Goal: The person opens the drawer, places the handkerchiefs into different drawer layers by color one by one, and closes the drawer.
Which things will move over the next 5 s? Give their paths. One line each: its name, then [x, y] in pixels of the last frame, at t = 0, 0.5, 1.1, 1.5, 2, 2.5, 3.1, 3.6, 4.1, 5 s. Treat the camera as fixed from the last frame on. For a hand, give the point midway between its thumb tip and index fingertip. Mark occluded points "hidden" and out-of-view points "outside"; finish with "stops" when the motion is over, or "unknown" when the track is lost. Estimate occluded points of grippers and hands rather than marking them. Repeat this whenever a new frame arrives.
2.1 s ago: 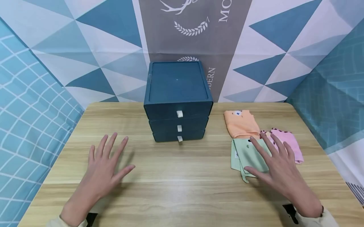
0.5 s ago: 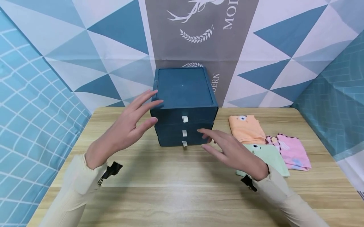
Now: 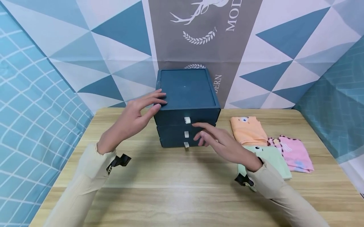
top teal drawer with white pull tab: [187, 117] [187, 117] [187, 117] [187, 117] [187, 120] [187, 124] [189, 136] [190, 146] [191, 152] [190, 158]
right hand: [193, 130] [184, 126] [181, 124] [184, 126] [185, 129] [184, 135] [187, 148] [188, 159] [189, 167] [188, 174]

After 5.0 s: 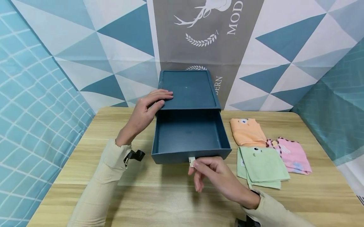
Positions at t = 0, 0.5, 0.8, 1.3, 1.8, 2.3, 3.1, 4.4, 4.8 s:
right hand: [189, 171] [190, 171] [207, 179] [237, 162] [257, 148] [257, 152] [263, 157] [261, 156] [263, 154]

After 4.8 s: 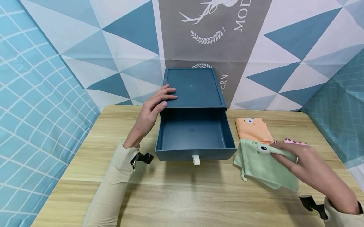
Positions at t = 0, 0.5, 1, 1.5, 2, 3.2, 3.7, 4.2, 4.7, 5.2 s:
green handkerchief: [266, 164] [267, 159] [268, 153] [270, 148] [274, 136] hidden [253, 112] [219, 114] [199, 122] [196, 126]
right hand: [270, 155] [271, 150] [277, 146] [284, 143] [291, 131] unknown

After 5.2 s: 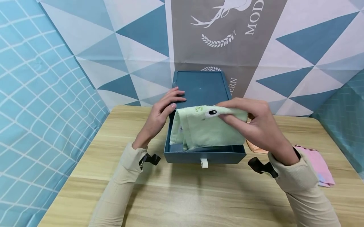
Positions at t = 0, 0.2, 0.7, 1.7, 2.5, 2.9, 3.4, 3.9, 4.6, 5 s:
top teal drawer with white pull tab: [204, 158] [204, 158] [204, 158] [204, 158] [204, 158] [204, 158] [204, 157] [204, 155] [205, 143] [204, 136]
right hand: [218, 114] [217, 114] [209, 121] [218, 118] [209, 198] [196, 177] [191, 170] [190, 165] [190, 153] [190, 145]

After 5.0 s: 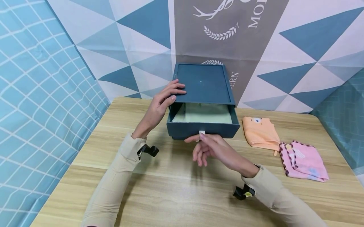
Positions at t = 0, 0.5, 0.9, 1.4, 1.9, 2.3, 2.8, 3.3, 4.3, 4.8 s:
top teal drawer with white pull tab: [203, 130] [202, 120] [201, 111] stops
middle teal drawer with white pull tab: hidden [195, 126] [195, 126] [195, 126] [195, 126] [195, 126] [198, 125] [196, 125] [196, 131] [197, 139]
right hand: [190, 138] [189, 127] [188, 116] [188, 116] [191, 129] [192, 141] [187, 131] [188, 133] [188, 141] [189, 150]

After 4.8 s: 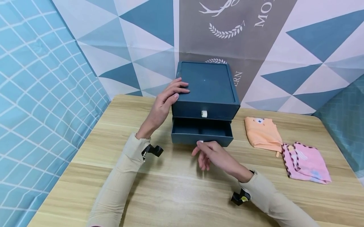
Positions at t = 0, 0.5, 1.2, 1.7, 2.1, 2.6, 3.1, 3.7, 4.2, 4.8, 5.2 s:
middle teal drawer with white pull tab: [202, 139] [203, 151] [203, 166] [205, 169] stops
right hand: [192, 150] [193, 163] [194, 179] [197, 185] [212, 195] [237, 191] [249, 172] [258, 136] [254, 136] [251, 148] [254, 147]

